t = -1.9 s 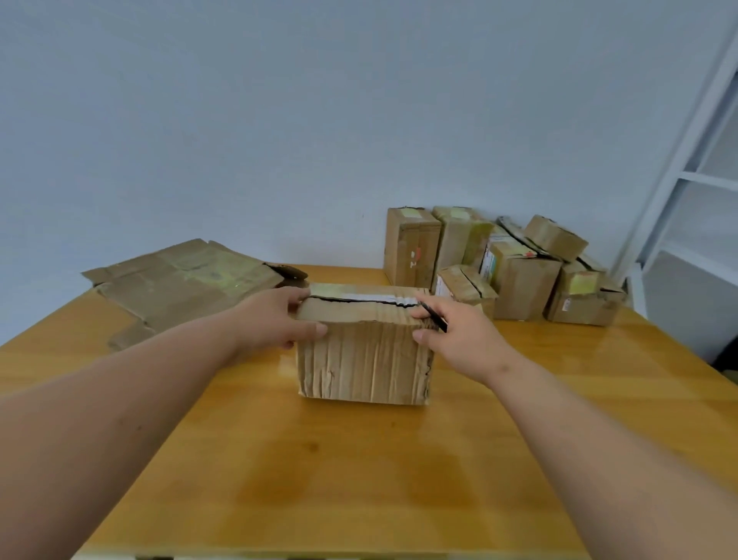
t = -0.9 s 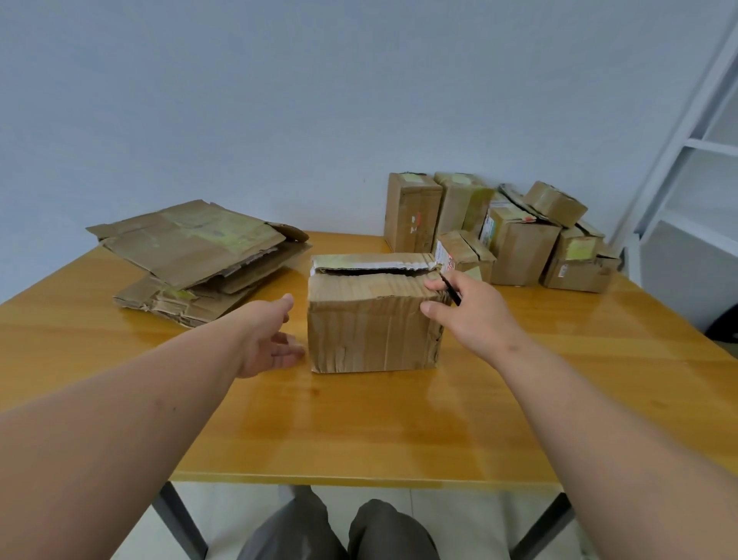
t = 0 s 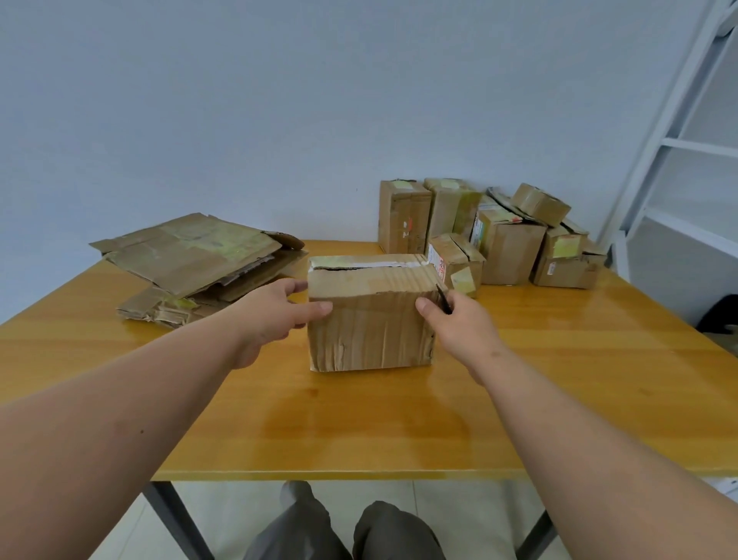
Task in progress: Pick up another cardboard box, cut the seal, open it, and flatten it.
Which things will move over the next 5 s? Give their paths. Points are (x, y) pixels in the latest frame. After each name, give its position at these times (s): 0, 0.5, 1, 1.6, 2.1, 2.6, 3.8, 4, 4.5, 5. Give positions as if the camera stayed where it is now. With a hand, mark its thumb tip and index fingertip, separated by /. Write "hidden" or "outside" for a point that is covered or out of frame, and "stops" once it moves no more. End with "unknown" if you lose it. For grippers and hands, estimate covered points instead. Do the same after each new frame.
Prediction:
cardboard box with white tape: (371, 314) (356, 331) (353, 333) (353, 334) (353, 334) (353, 335) (377, 329) (382, 330) (363, 326) (367, 321)
black utility knife: (444, 303) (459, 328) (464, 365) (439, 350) (435, 345) (430, 362) (452, 345) (451, 353) (438, 356) (427, 358)
left hand: (332, 309)/(314, 287) (298, 285)/(293, 303) (361, 335)/(348, 302) (345, 338)/(346, 302) (344, 338)/(348, 303) (347, 339)/(347, 304) (370, 337)/(360, 315) (349, 358)/(373, 318) (408, 326)/(381, 308) (396, 333)/(390, 298)
right hand: (420, 295)/(425, 299) (414, 298)/(416, 302) (420, 315)/(423, 328) (443, 352)/(436, 354) (442, 346)/(433, 351) (441, 365)/(437, 373) (457, 349)/(446, 345) (455, 356)/(447, 350) (442, 362)/(440, 359) (424, 359)/(424, 363)

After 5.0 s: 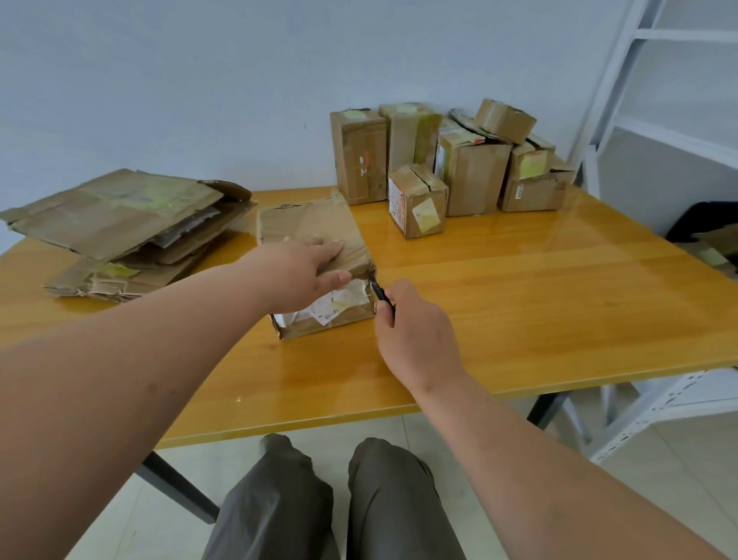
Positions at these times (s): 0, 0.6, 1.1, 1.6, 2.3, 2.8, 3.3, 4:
cardboard box with white tape: (318, 266) (321, 266) (319, 265) (317, 266) (295, 263) (316, 261) stops
black utility knife: (384, 297) (385, 285) (381, 294) (387, 303) (370, 298) (323, 313) (299, 311) (332, 285)
left hand: (349, 274)/(342, 239) (351, 280)/(349, 238) (350, 278)/(347, 240) (343, 279)/(342, 242) (317, 269)/(295, 243) (278, 283)/(310, 250) (291, 279)/(310, 248) (288, 279)/(309, 252)
right hand: (381, 298)/(383, 302) (384, 291)/(385, 295) (393, 303)/(385, 303) (394, 309)/(392, 311) (377, 296)/(371, 298) (330, 315)/(328, 312) (313, 312)/(313, 315) (342, 287)/(344, 292)

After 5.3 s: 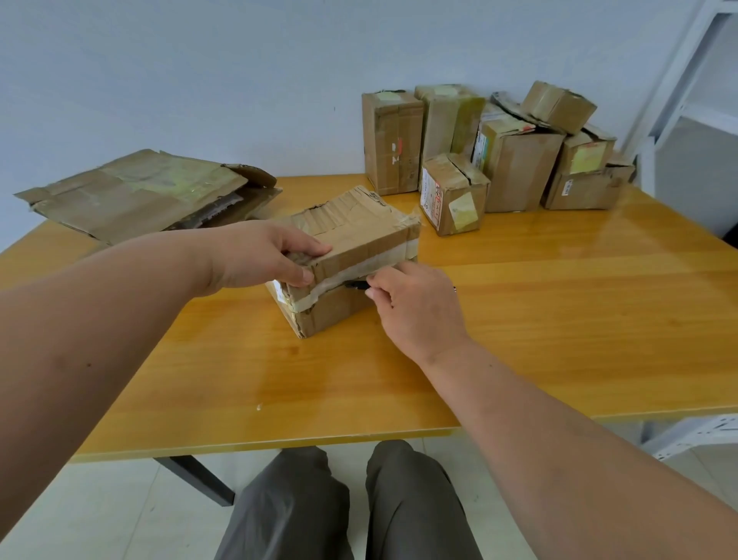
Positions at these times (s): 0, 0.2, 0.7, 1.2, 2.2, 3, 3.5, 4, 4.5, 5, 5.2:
cardboard box with white tape: (346, 259) (346, 259) (348, 257) (338, 260) (339, 246) (340, 235) (333, 229) (332, 233) (332, 237) (353, 254) (355, 256)
black utility knife: (362, 285) (379, 276) (428, 259) (454, 247) (436, 221) (419, 220) (405, 210) (410, 215) (422, 208) (431, 233) (416, 239)
left hand: (314, 279)/(339, 250) (313, 279)/(339, 252) (314, 277)/(341, 251) (281, 272)/(327, 247) (316, 240)/(324, 182) (348, 233)/(338, 152) (338, 222)/(340, 146) (344, 188)/(323, 187) (356, 187)/(326, 192) (357, 183)/(326, 210) (363, 184)/(332, 212)
right hand: (373, 289)/(375, 292) (389, 283)/(390, 283) (434, 261)/(434, 262) (437, 256)/(439, 261) (416, 222)/(421, 245) (383, 227)/(405, 226) (375, 215)/(395, 219) (370, 210)/(399, 227) (409, 200)/(405, 226) (389, 233)/(416, 233) (376, 252)/(434, 219)

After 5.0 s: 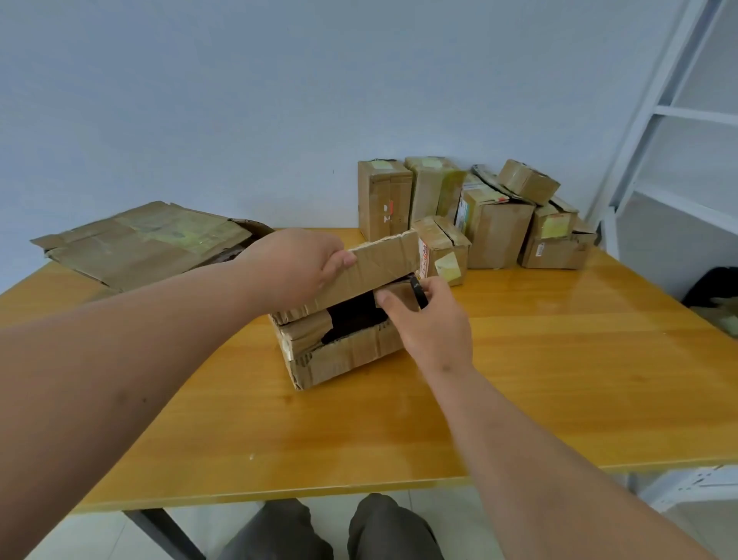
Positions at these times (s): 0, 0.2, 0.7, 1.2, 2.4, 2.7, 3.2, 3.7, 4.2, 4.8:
cardboard box with white tape: (348, 309) (350, 311) (349, 319) (347, 320) (354, 337) (351, 330) (320, 307) (335, 307) (352, 321) (347, 331)
black utility knife: (419, 292) (405, 296) (421, 317) (429, 315) (452, 321) (446, 316) (429, 347) (438, 349) (446, 352) (476, 345)
left hand: (355, 248)/(326, 270) (360, 250)/(332, 273) (355, 263)/(331, 282) (345, 272)/(325, 291) (350, 269)/(331, 269) (306, 286)/(301, 278) (288, 329)/(248, 258) (270, 330)/(243, 234) (276, 353)/(258, 250) (228, 348)/(286, 292)
right hand: (381, 291)/(405, 291) (368, 307)/(421, 278) (414, 338)/(410, 326) (425, 325)/(418, 332) (426, 325)/(425, 329) (420, 303)/(416, 312) (398, 308)/(395, 319) (413, 304)/(407, 312) (434, 310)/(426, 322) (450, 307)/(443, 310)

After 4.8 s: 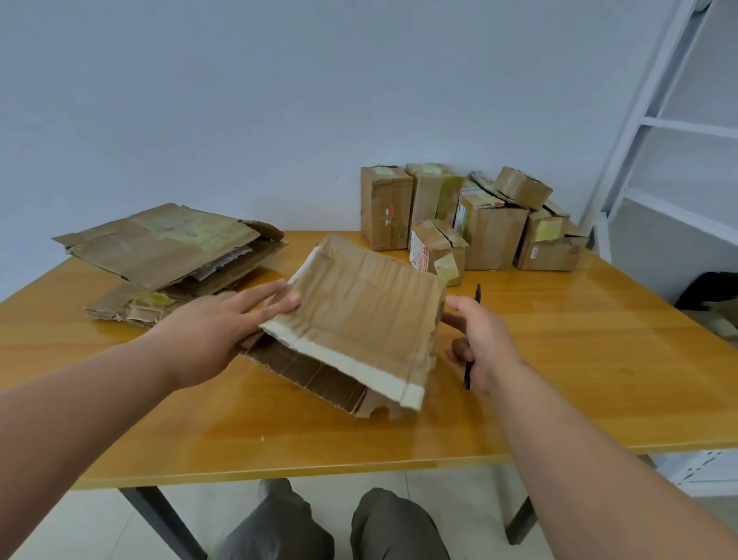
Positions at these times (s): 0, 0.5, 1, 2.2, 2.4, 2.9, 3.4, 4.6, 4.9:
cardboard box with white tape: (352, 323) (366, 310) (334, 314) (361, 312) (366, 310) (368, 303) (372, 303) (355, 363) (351, 359)
black utility knife: (473, 337) (464, 309) (429, 341) (406, 351) (420, 349) (433, 292) (453, 292) (392, 344) (394, 347)
left hand: (240, 338)/(296, 284) (275, 267)/(273, 267) (276, 290)/(273, 245) (372, 369)/(342, 277) (354, 361)/(343, 280) (348, 332)/(353, 273) (344, 336)/(358, 278) (356, 360)/(338, 320) (352, 362)/(341, 319)
right hand: (449, 302)/(441, 305) (431, 288)/(434, 303) (398, 349)/(386, 340) (361, 329)/(360, 324) (377, 339)/(376, 320) (401, 304)/(443, 287) (442, 298)/(451, 284) (412, 347)/(401, 343) (408, 343)/(391, 323)

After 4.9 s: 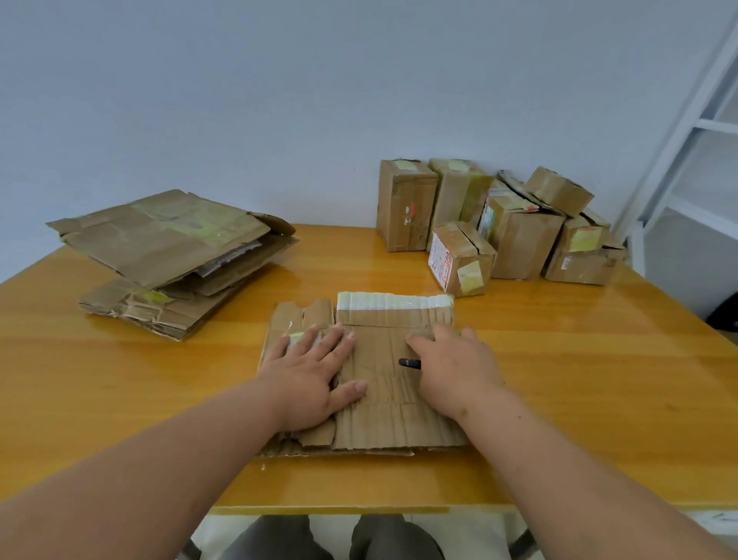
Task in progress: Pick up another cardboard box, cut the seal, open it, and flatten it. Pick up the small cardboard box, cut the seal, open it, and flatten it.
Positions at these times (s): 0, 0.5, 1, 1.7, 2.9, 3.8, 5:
cardboard box with white tape: (364, 375) (362, 379) (359, 379) (236, 268) (207, 254) (217, 255) (210, 213)
black utility knife: (412, 364) (412, 367) (453, 353) (364, 297) (278, 249) (251, 273) (424, 255)
left hand: (366, 381)/(354, 329) (360, 386)/(344, 328) (305, 377)/(260, 321) (139, 265)/(116, 211) (163, 259)/(152, 241) (223, 277)/(212, 249) (317, 247)/(316, 221)
right hand: (429, 361)/(409, 337) (432, 369)/(406, 339) (450, 355)/(442, 326) (336, 268)/(354, 241) (278, 256)/(270, 239) (264, 273)/(248, 250) (426, 257)/(433, 249)

